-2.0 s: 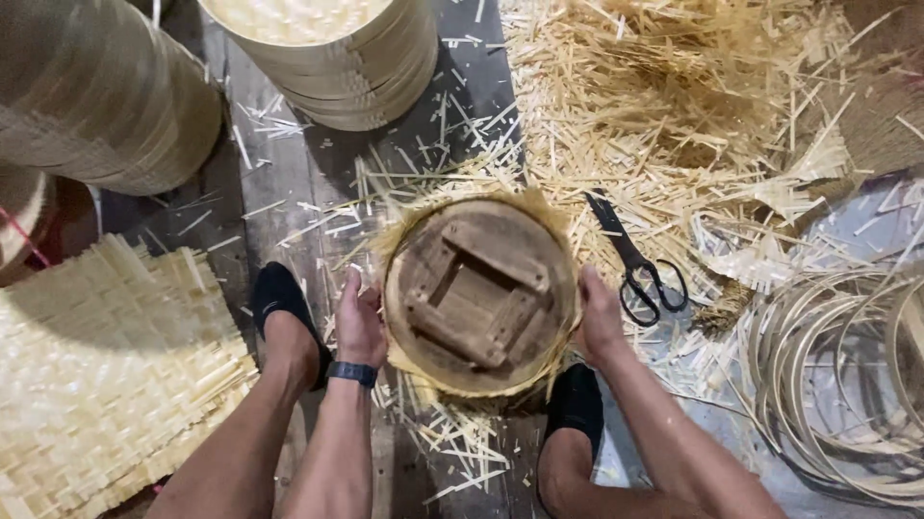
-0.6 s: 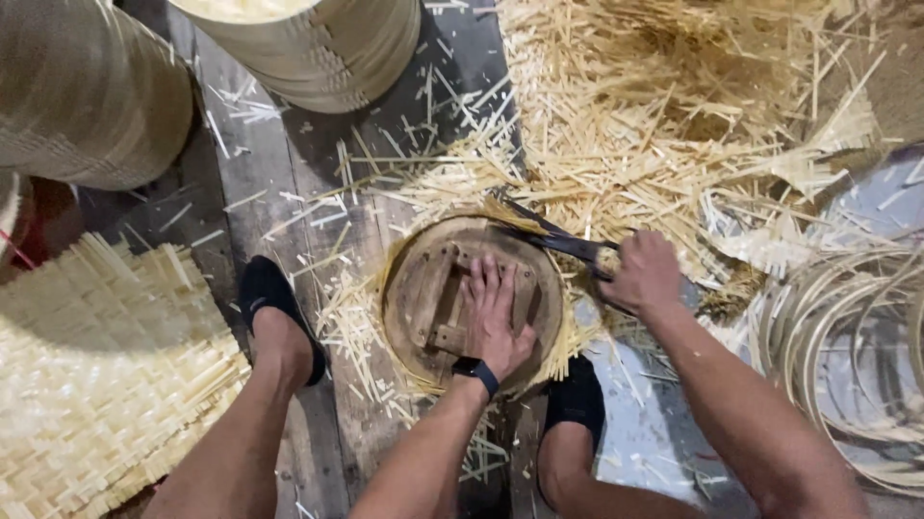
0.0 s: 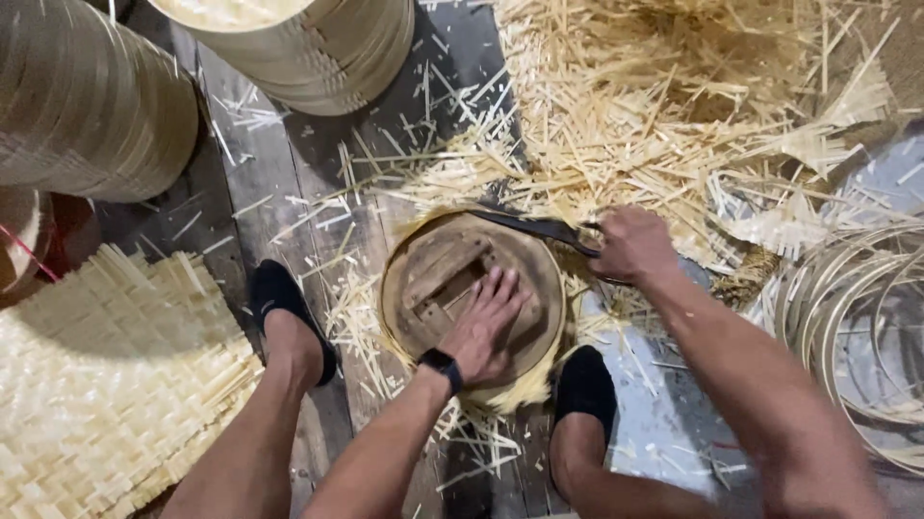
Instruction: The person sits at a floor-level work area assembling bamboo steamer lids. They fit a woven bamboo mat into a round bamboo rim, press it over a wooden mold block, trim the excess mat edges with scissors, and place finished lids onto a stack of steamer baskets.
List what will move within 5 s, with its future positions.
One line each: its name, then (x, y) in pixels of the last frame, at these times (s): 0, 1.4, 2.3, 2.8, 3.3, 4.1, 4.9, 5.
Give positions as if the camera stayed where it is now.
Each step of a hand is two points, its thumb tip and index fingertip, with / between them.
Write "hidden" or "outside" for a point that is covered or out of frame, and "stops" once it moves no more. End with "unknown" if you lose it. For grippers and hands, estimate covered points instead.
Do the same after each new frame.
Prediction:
black scissors: (563, 234) (582, 260) (556, 241) (547, 232) (543, 231) (556, 234) (588, 246) (568, 242)
left hand: (498, 356)/(524, 290) (517, 366)/(508, 303) (538, 305)/(472, 255) (532, 332)/(488, 260) (512, 355)/(507, 275) (542, 328)/(484, 279) (484, 360)/(501, 299) (485, 368)/(500, 304)
right hand: (591, 259)/(618, 232) (602, 301)/(634, 281) (569, 274)/(611, 253) (581, 260)/(602, 226) (580, 246)/(601, 223) (567, 257)/(604, 222) (621, 260)/(642, 252) (605, 263)/(623, 255)

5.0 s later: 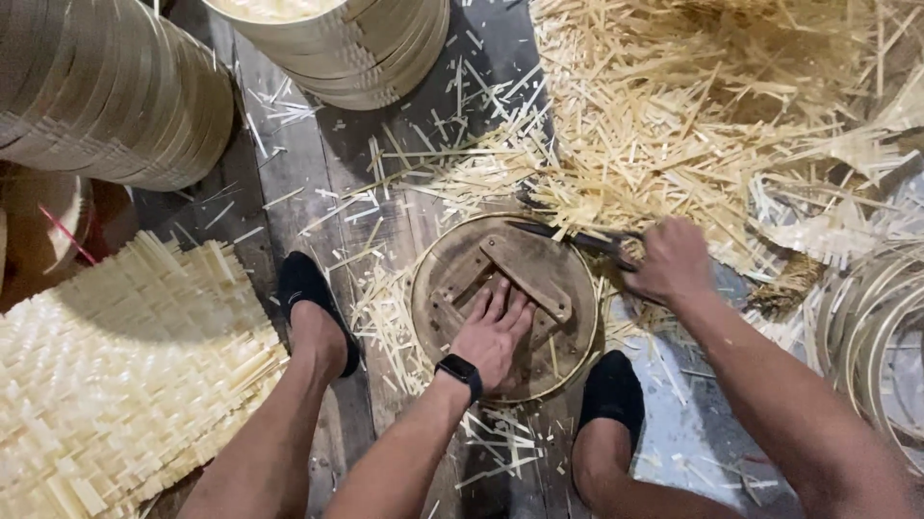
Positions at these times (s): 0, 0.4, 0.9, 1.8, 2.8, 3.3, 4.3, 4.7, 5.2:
round wooden mold block: (504, 307) (499, 306) (501, 314) (512, 317) (502, 311) (505, 296) (558, 317) (554, 315) (518, 305)
woven bamboo steamer lid: (504, 307) (499, 306) (502, 314) (513, 319) (502, 310) (506, 293) (514, 286) (430, 255) (461, 270)
black scissors: (599, 242) (609, 248) (607, 249) (695, 242) stops
left hand: (510, 366)/(527, 303) (489, 356)/(523, 318) (487, 350)/(524, 334) (546, 229)/(534, 224) (428, 273)/(422, 272) (478, 386)/(476, 381) (475, 359)/(452, 307) (303, 228)/(330, 239) (509, 309)/(494, 287)
right hand: (638, 265)/(657, 258) (641, 283)/(665, 257) (641, 281)/(661, 256) (596, 306)/(605, 306) (596, 318)/(600, 317) (586, 337)/(592, 336) (649, 267)/(573, 263) (626, 298)/(579, 300) (612, 329)/(585, 329)

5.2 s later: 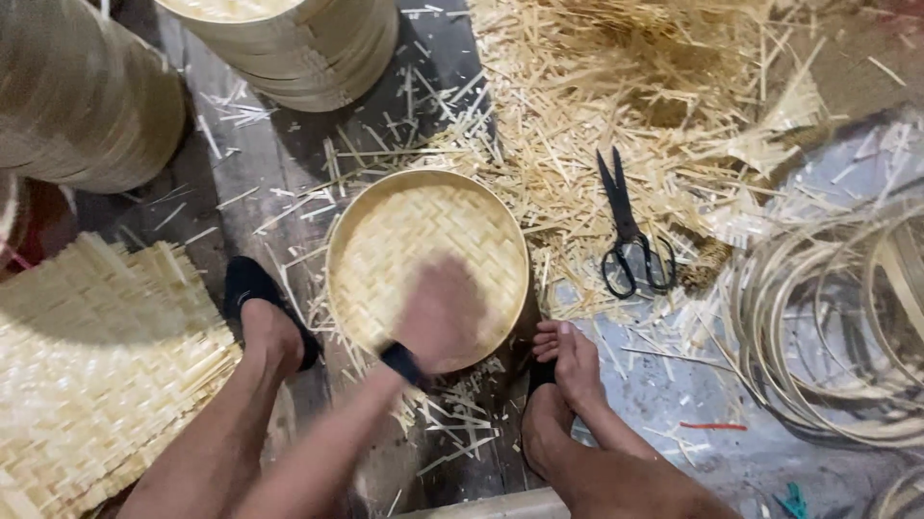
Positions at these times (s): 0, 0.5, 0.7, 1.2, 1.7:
round wooden mold block: (480, 298) (447, 290) stops
woven bamboo steamer lid: (427, 270) (447, 68) outside outside hidden
left hand: (473, 305)/(458, 285) (403, 193)/(415, 181) (303, 22)/(326, 17) (297, 41)/(306, 52) (76, 441)/outside
right hand: (567, 322)/(544, 326) (569, 332)/(548, 340) (569, 335)/(550, 344) (567, 337)/(550, 347) (570, 314)/(558, 325)

